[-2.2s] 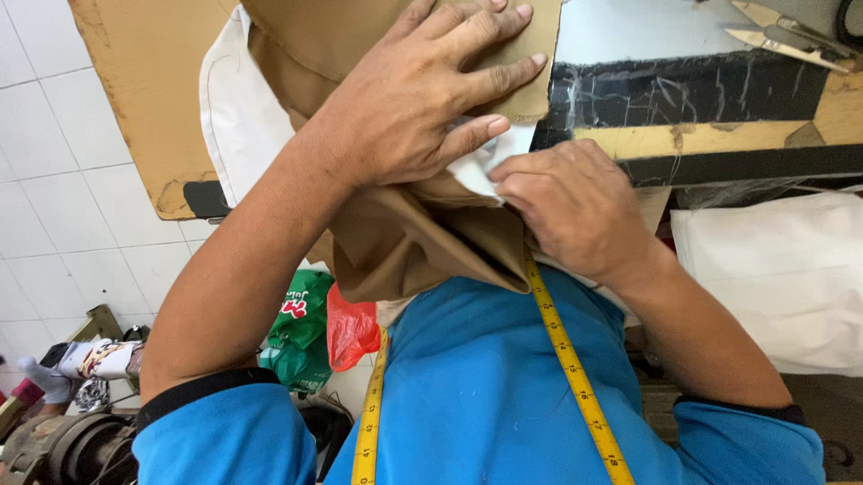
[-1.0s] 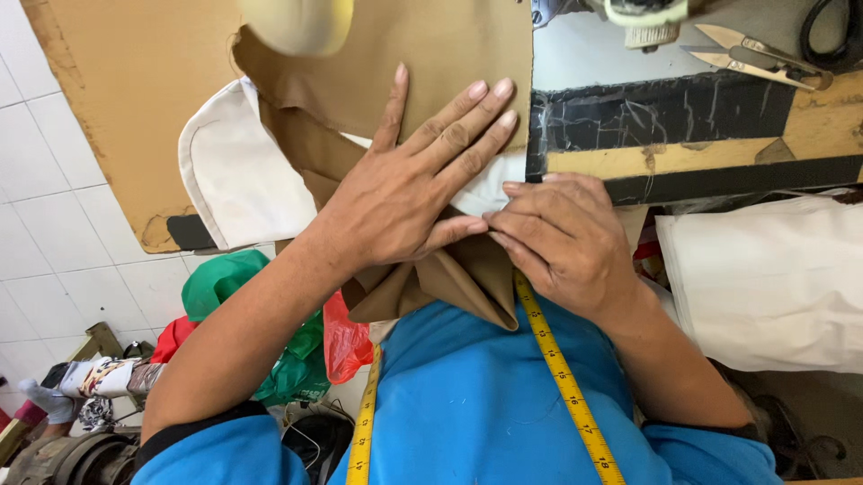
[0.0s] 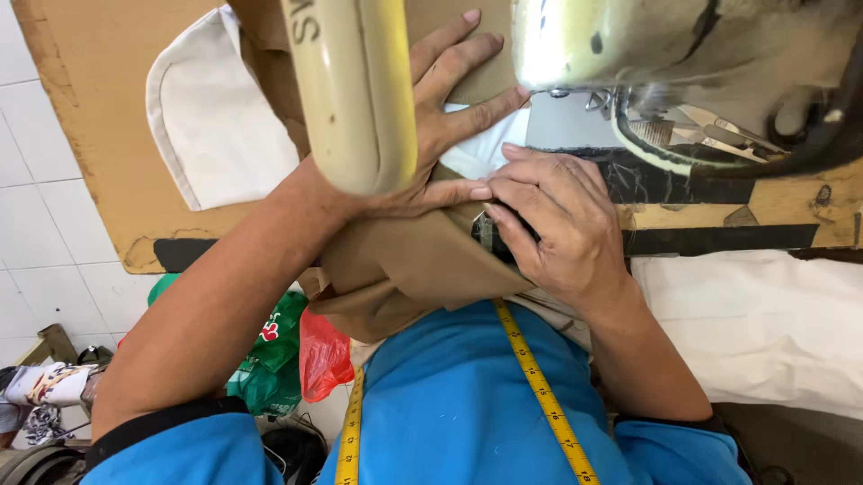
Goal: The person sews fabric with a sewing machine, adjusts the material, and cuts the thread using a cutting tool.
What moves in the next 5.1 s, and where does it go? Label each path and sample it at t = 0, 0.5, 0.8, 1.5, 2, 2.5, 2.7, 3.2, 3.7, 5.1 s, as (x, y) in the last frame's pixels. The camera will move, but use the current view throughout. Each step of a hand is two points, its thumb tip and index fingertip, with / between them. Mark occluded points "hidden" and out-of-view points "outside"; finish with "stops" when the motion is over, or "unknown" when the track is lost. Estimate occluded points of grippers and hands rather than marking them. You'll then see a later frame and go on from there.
brown fabric piece with white pocket lining: (411, 168) (392, 184) (375, 200) (374, 188) (377, 170) (374, 177) (381, 189) (362, 191) (368, 182) (395, 211)
left hand: (488, 198)/(528, 90) (488, 194)/(504, 100) (543, 164)/(524, 130) (393, 284)/(406, 253) (481, 239)/(474, 258) (427, 160)/(403, 123) (419, 102)/(352, 161) (430, 130)/(397, 178) (514, 195)/(484, 203) (517, 164)/(490, 179)
right hand: (491, 201)/(490, 192) (497, 210)/(490, 191) (488, 219)/(485, 203) (484, 219)/(484, 201) (493, 209)/(487, 183) (479, 210)/(476, 193) (483, 205)/(476, 183) (537, 89)/(487, 68) (574, 83)/(560, 122) (716, 137)/(770, 93)

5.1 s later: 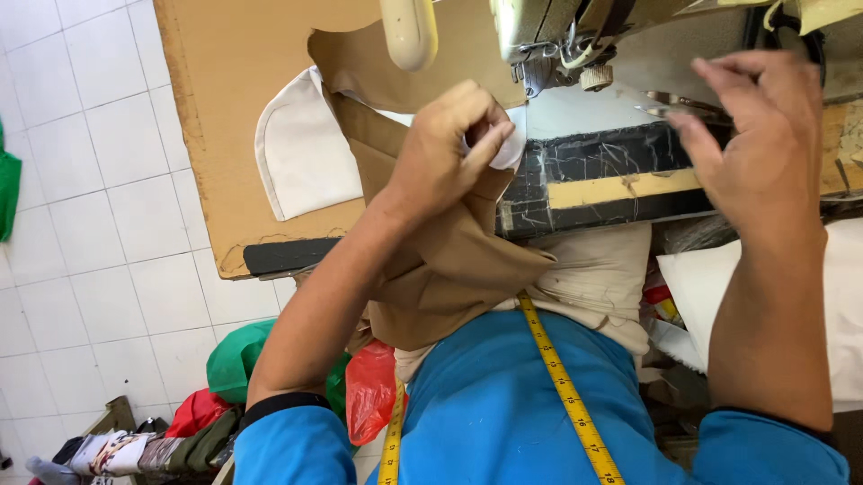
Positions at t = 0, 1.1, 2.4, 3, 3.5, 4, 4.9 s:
left hand: (510, 129)/(492, 141) (497, 105)/(490, 120) (499, 63)/(488, 74) (498, 67)/(486, 77) (499, 68)/(493, 68) (498, 66)/(490, 77) (494, 68)/(480, 82)
right hand: (674, 108)/(701, 64) (550, 125)/(544, 93) unknown

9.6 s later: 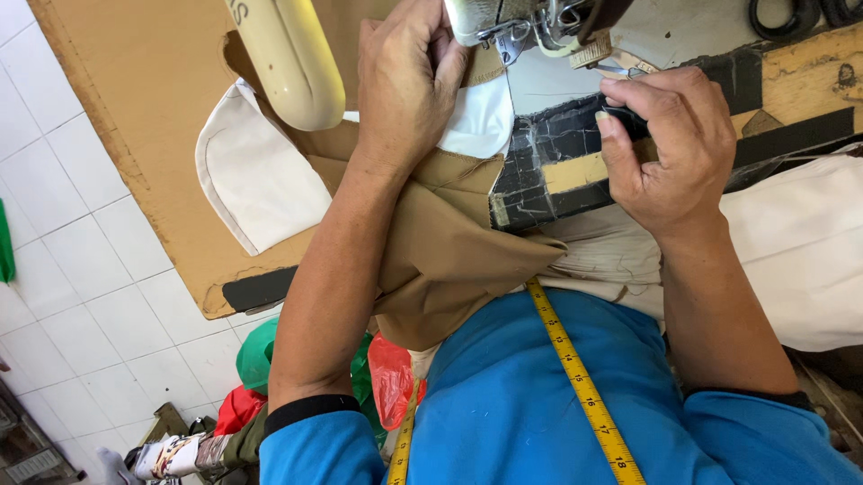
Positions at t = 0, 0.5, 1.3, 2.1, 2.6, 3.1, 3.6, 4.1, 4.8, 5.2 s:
brown fabric piece with white pocket lining: (418, 175) (419, 175) (420, 174) (419, 174) (420, 173) (406, 179) (396, 196) (401, 219) (408, 214) (409, 204)
left hand: (458, 35)/(445, 53) (458, 39)/(444, 53) (469, 32)/(460, 41) (470, 28)/(455, 30) (474, 30)/(457, 24) (436, 37)/(434, 37) (467, 110)/(440, 57) (494, 175)/(472, 97) (509, 192)/(502, 116) (505, 175)/(490, 87)

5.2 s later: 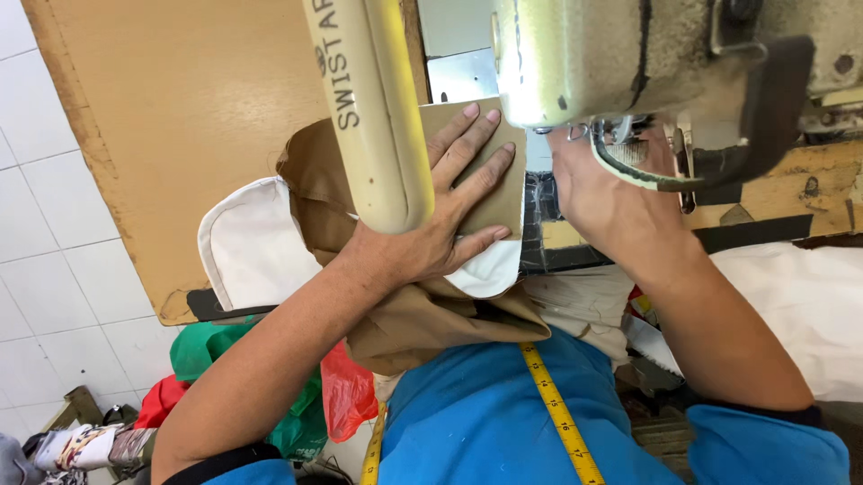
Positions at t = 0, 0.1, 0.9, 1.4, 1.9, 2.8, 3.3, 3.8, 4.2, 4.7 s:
brown fabric piece with white pocket lining: (411, 242) (414, 239) (414, 233) (422, 236) (430, 227) (426, 188) (426, 173) (416, 185) (438, 183) (401, 188)
large black scissors: (800, 121) (800, 121) (800, 121) (800, 121) (800, 121) (800, 121) (800, 121) (800, 121) (800, 121) (819, 131)
left hand: (510, 229)/(510, 144) (513, 228)/(513, 142) (500, 232)/(504, 154) (494, 279)/(501, 198) (493, 274)/(509, 190) (485, 206)/(500, 108) (488, 189)/(497, 89) (484, 189)/(493, 97) (493, 193)/(486, 109) (433, 133)/(445, 43)
right hand: (574, 139)/(575, 154) (571, 129)/(576, 145) (554, 192)/(554, 161) (533, 189)/(527, 192) (562, 193)/(526, 188) (574, 149)/(543, 131) unknown

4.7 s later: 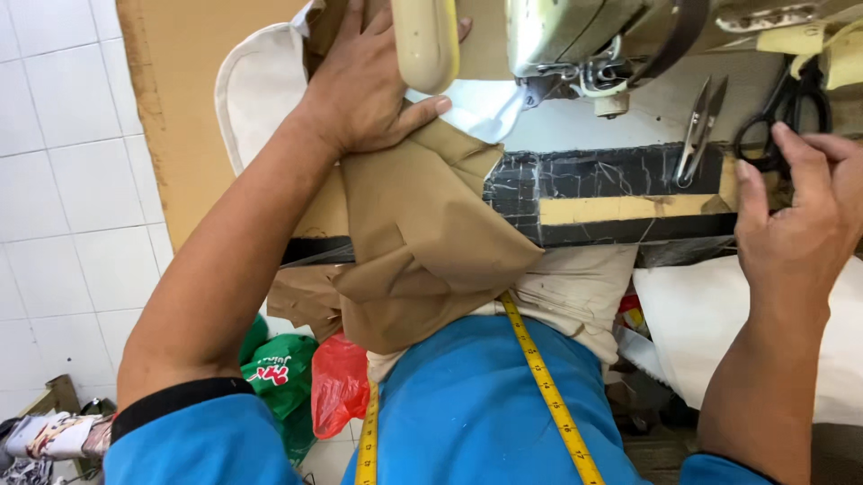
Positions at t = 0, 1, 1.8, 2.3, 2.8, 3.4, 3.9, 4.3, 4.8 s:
brown fabric piece with white pocket lining: (418, 148) (435, 156) (551, 168) (552, 162) (550, 135) (550, 136) (553, 143) (550, 137) (546, 104)
left hand: (451, 98)/(468, 22) (436, 101)/(443, 17) (489, 218)/(525, 116) (520, 234)/(535, 127) (522, 190)/(531, 90) (471, 267)/(470, 205) (510, 252)/(512, 169) (503, 257)/(529, 170) (511, 207)/(531, 111)
right hand: (737, 163)/(773, 126) (498, 285)/(485, 264) (709, 189)/(725, 165) (538, 195)/(540, 139) (579, 116)/(562, 73) (528, 241)/(536, 241) (542, 229)/(532, 223) (538, 183)/(535, 151) (559, 145)/(544, 132)

